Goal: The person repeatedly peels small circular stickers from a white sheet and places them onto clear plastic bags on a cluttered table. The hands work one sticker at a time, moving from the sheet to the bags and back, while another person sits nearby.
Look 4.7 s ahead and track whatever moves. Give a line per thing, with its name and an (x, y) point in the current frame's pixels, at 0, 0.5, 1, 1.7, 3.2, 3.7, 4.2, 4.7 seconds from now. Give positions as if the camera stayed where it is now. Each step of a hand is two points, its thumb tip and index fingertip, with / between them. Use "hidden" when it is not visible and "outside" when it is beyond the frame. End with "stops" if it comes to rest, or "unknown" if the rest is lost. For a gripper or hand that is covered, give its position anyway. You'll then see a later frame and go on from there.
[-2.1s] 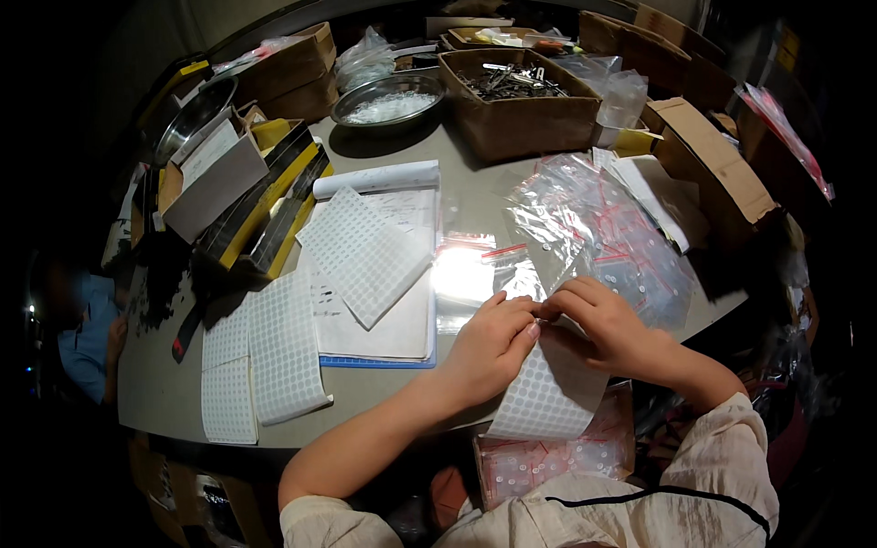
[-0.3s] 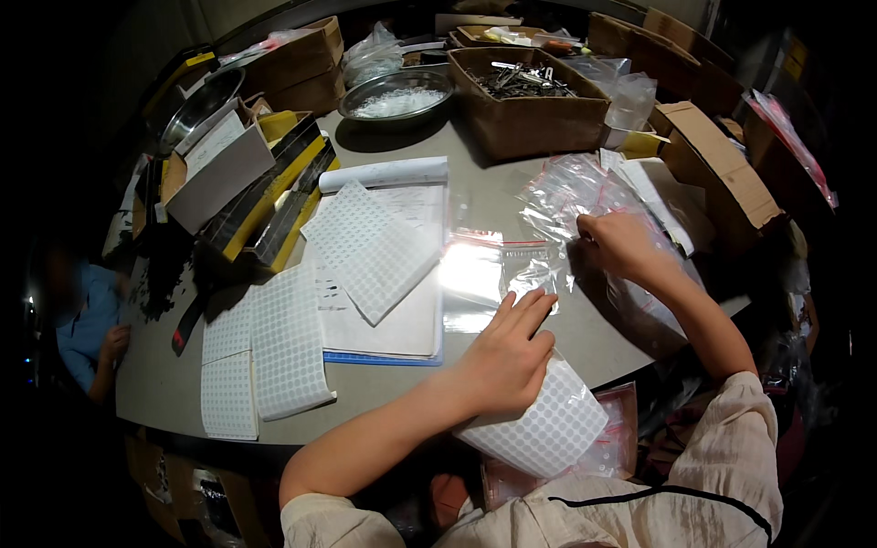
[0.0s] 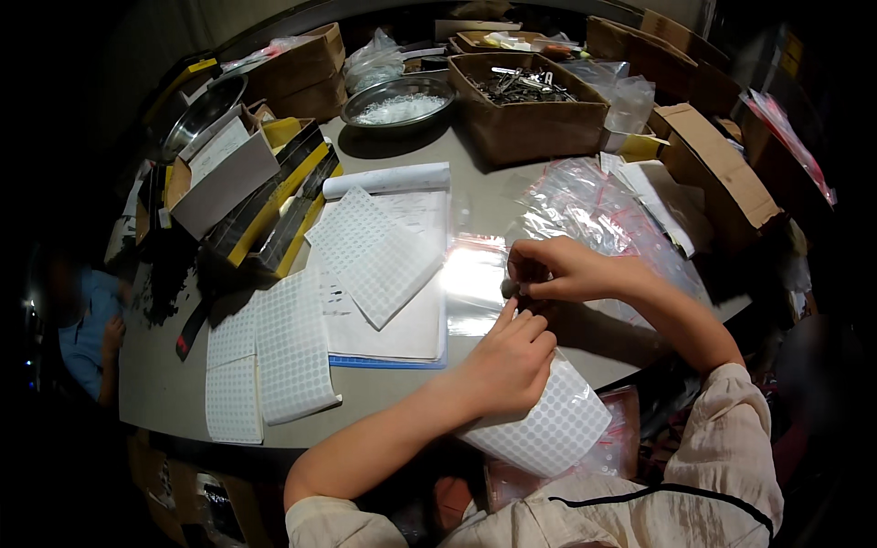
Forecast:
white sheet of round stickers: (544, 419) (546, 368) (535, 382) (534, 390) (527, 404) (528, 404) (528, 399) (539, 394)
clear zip bag with red strip: hidden hidden hidden hidden hidden (508, 282) (552, 287) (564, 279)
left hand: (541, 365)/(539, 356) (519, 308)/(517, 308) (532, 323)/(532, 311) (526, 322)/(526, 317) (534, 353)/(530, 337) (532, 352)/(530, 336) (529, 346)/(527, 334) (532, 342)/(532, 333)
right hand: (527, 290)/(522, 276) (558, 277)/(555, 274) (566, 331)/(574, 313) (553, 325)/(545, 312) (573, 298)/(594, 258) (543, 293)/(545, 277) (579, 275)/(587, 253) (573, 335)/(571, 325)

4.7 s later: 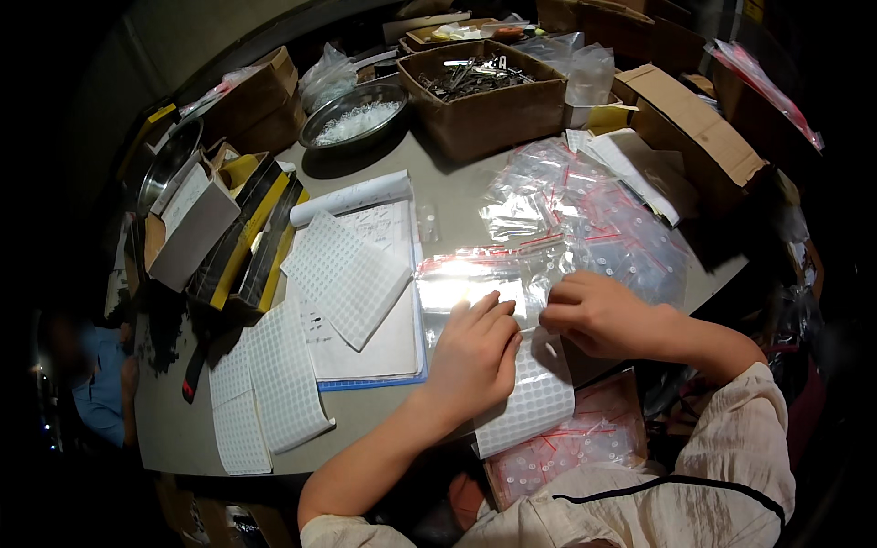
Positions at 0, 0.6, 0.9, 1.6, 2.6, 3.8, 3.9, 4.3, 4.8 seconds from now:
white sheet of round stickers: (528, 392) (527, 399) (529, 404) (527, 407) (547, 394) stops
clear zip bag with red strip: hidden hidden hidden (556, 295) (537, 301) (537, 301) (537, 301) (537, 301) (532, 291)
left hand: (513, 341)/(512, 332) (522, 354)/(520, 341) (529, 357)/(523, 353) (526, 355)/(522, 342) (534, 348)/(527, 327) (535, 351)/(532, 340) (535, 353)/(534, 341) stops
right hand: (556, 327)/(552, 318) (546, 260)/(555, 240) (503, 286)/(501, 274) (564, 300)/(576, 248) (565, 340)/(553, 318) (578, 342)/(561, 319) (572, 343)/(558, 320) (568, 338)/(561, 323) (556, 286)/(561, 269)

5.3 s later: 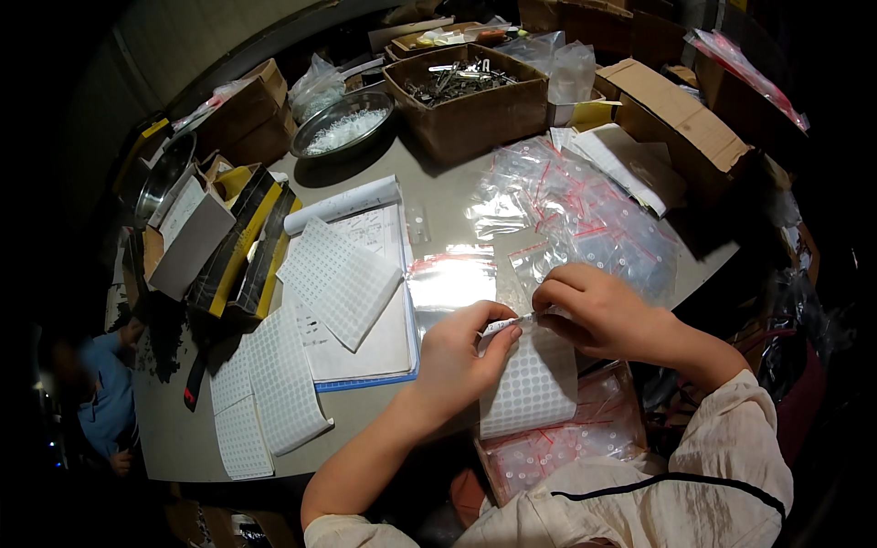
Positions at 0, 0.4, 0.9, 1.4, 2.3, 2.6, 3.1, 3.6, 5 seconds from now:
white sheet of round stickers: (529, 378) (520, 377) (551, 398) (550, 392) (538, 369) (532, 374) (516, 379) (536, 401) (532, 397)
clear zip bag with red strip: hidden hidden (481, 287) (522, 274) (521, 261) (521, 261) (521, 261) hidden hidden
left hand: (517, 333)/(509, 317) (502, 326)/(495, 320) (532, 368)/(526, 355) (530, 358)/(521, 342) (518, 327)/(501, 318) (512, 331)/(507, 316) (501, 327)/(499, 312) (526, 353)/(527, 343) (509, 347)/(515, 332)
right hand: (556, 325)/(549, 310) (553, 332)/(541, 319) (522, 259)/(525, 258) (540, 275)/(555, 241) (538, 313)/(527, 294) (536, 319)/(524, 308) (542, 337)/(532, 320) (482, 291)/(486, 278) (526, 269)/(519, 256)

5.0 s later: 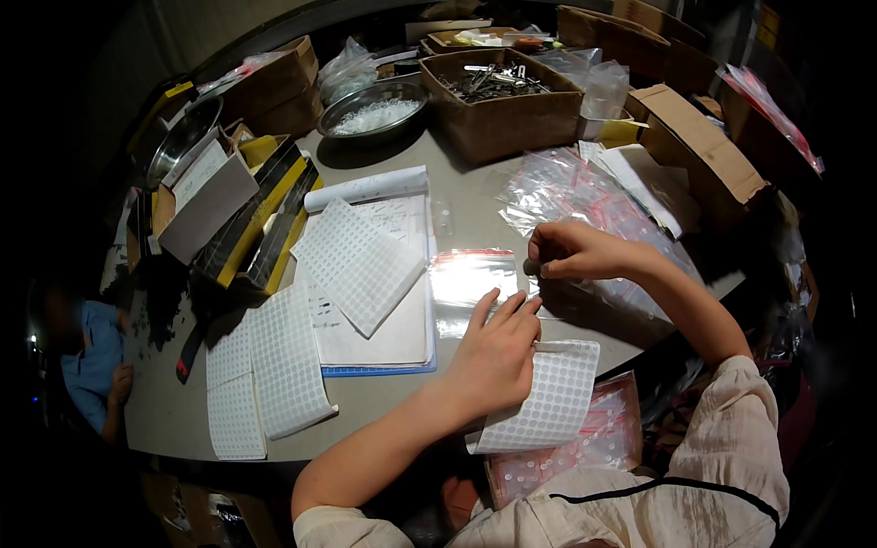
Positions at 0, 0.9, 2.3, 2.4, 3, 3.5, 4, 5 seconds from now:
white sheet of round stickers: (541, 400) (554, 377) (556, 397) (555, 408) (548, 406) (548, 405) (548, 397) (551, 406)
clear zip bag with red strip: (551, 289) (558, 268) hidden hidden hidden hidden hidden hidden
clear zip bag with red strip: hidden hidden (494, 283) (490, 286) (543, 284) hidden hidden hidden
left hand: (523, 349)/(531, 334) (530, 326)/(522, 321) (522, 351)/(530, 335) (543, 353)/(542, 348) (524, 349)/(526, 336) (520, 353)/(523, 324) (516, 345)/(514, 318) (533, 344)/(534, 335)
right hand: (546, 274)/(540, 261) (565, 331)/(566, 312) (540, 281)/(538, 278) (526, 280)/(528, 282) (556, 284)/(573, 265) (535, 288)/(535, 270) (548, 307)/(552, 285) (518, 271)/(532, 253)

